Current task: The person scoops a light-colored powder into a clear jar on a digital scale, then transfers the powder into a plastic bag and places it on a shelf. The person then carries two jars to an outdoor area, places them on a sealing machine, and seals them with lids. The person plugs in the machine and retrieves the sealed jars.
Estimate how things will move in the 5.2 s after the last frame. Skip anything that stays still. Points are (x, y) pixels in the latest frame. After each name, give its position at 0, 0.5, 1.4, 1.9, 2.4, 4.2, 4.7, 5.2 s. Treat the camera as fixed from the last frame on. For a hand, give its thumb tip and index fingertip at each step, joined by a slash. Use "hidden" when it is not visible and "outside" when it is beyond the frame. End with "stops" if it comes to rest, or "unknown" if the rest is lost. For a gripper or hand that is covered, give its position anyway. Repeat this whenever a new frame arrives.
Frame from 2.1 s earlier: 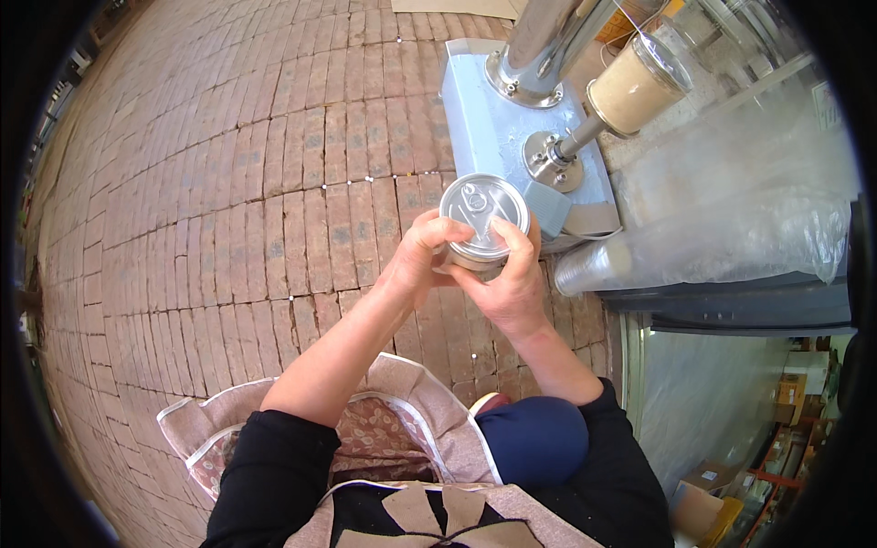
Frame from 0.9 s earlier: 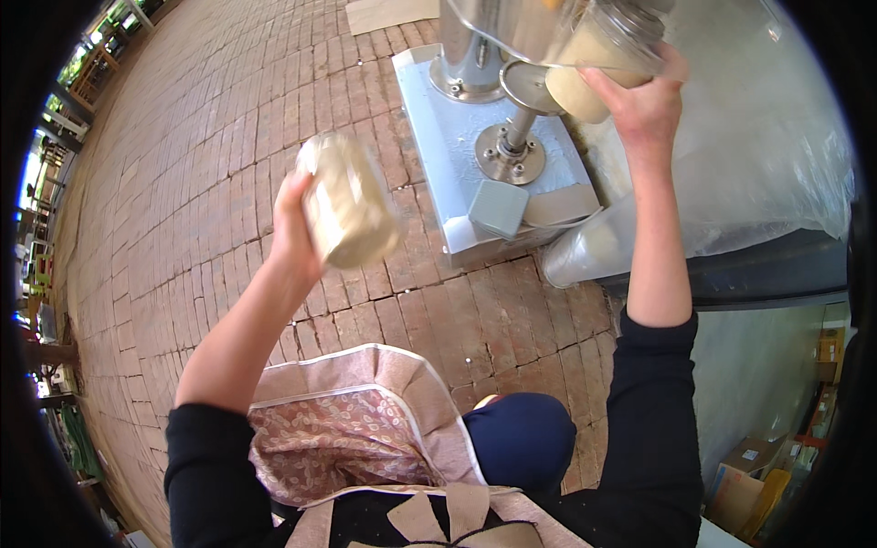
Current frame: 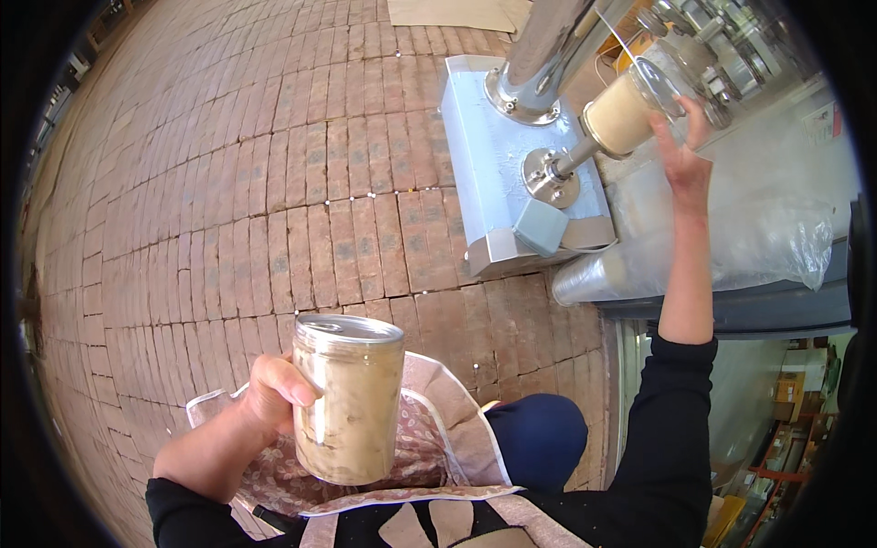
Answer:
clear jar of beige powder with metal lid: (629, 110) (636, 93) (636, 93) (636, 93) (636, 93) (156, 197) (161, 438) hidden
clear jar of pale slices with metal lid: (347, 399) (344, 396) (364, 407) (378, 392) (353, 363) (364, 431) outside hidden
left hand: (296, 397)/(371, 353) (304, 431)/(371, 349) (373, 385)/(408, 355) (376, 391)/(415, 351) (332, 357)/(384, 331) (351, 445)/(378, 389) outside/(368, 545) unknown
right hand: (650, 120)/(674, 99) (572, 221)/(578, 201) (381, 369)/(350, 321) (440, 277)/(419, 265) (622, 203)/(627, 191) (260, 138)/(250, 97) (364, 461)/(385, 285) unknown

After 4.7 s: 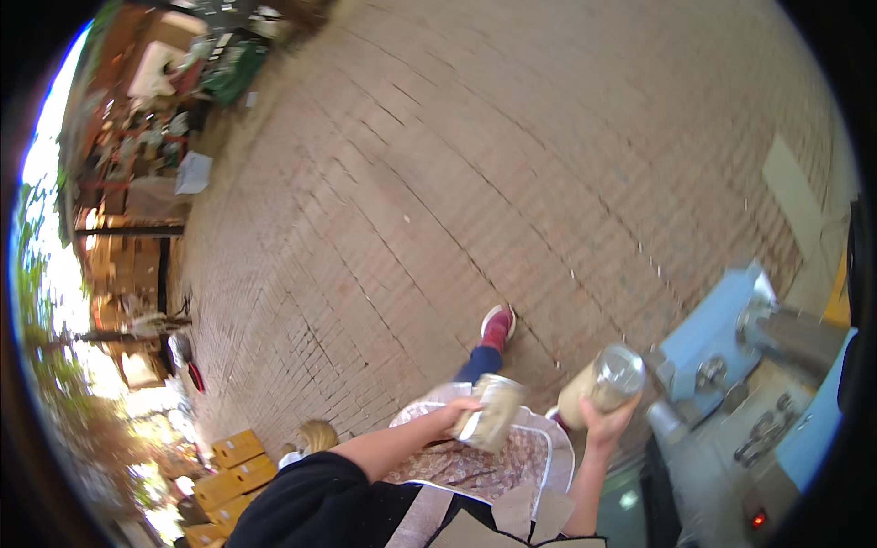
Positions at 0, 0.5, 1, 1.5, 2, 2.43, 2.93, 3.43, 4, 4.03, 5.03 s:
clear jar of beige powder with metal lid: (600, 388) (222, 471) (152, 213) (137, 242) (134, 261) (131, 337) (143, 339) (159, 383) (167, 399) (168, 402) (185, 447)
clear jar of pale slices with metal lid: (489, 412) (279, 471) (195, 364) (209, 410) (174, 360) (190, 393) (172, 400) (185, 433) (189, 447) (189, 447) (202, 479)
left hand: (478, 407)/(497, 408) (262, 486)/(283, 450) (182, 379)/(201, 347) (196, 422)/(217, 414) (167, 368)/(177, 362) (184, 396)/(196, 393) (169, 405)/(175, 400) (180, 436)/(189, 440) (186, 451)/(192, 450) (186, 450)/(192, 452) (200, 480)/(205, 481)
right hand: (581, 402)/(635, 371) (423, 403)/(454, 286) (257, 200)/(279, 130) (159, 239)/(158, 222) (149, 259)/(149, 242) (139, 336)/(137, 333) (146, 338)/(146, 330) (157, 383)/(157, 380) (167, 399)/(165, 395) (167, 402)/(166, 398) (184, 448)/(183, 446)

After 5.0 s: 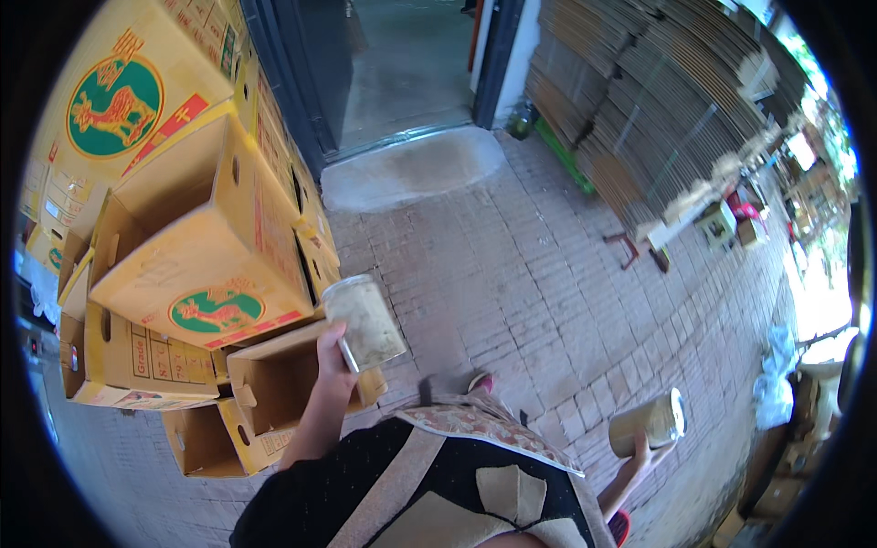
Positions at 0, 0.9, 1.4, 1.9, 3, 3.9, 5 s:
clear jar of beige powder with metal lid: (645, 425) (530, 47) (521, 13) (545, 24) (478, 14) (467, 2) outside
clear jar of pale slices with metal lid: (363, 322) (373, 86) (441, 47) (497, 81) (427, 59) outside outside
left hand: (334, 325)/(362, 305) (360, 78)/(365, 88) (437, 37)/(434, 53) (496, 71)/(486, 88) (420, 50)/(416, 65) outside/(386, 1) outside
right hand: (639, 435)/(672, 421) (527, 48)/(538, 41) (523, 16)/(528, 8) (553, 25)/(551, 17) (482, 14)/(476, 11) outside/(478, 1) outside

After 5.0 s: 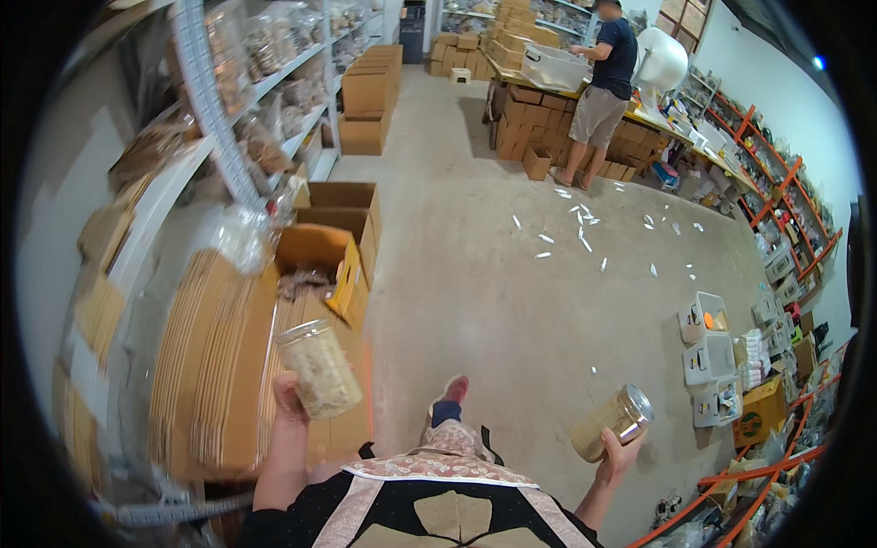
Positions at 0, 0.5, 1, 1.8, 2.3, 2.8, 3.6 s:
clear jar of beige powder with metal lid: (611, 423) (522, 168) (506, 112) (460, 49) (462, 43) (463, 35) (512, 39)
clear jar of pale slices with metal lid: (319, 369) (312, 236) (384, 102) (374, 65) (409, 43) (404, 39) (467, 35)
left hand: (286, 376)/(321, 345) (296, 231)/(311, 229) (372, 94)/(384, 101) (370, 59)/(373, 65) (404, 37)/(408, 44) (401, 34)/(403, 39) (465, 31)/(469, 36)
right hand: (606, 434)/(635, 410) (519, 172)/(536, 161) (499, 111)/(517, 112) (456, 48)/(468, 48) (458, 42)/(468, 44) (461, 34)/(469, 36) (508, 38)/(517, 41)

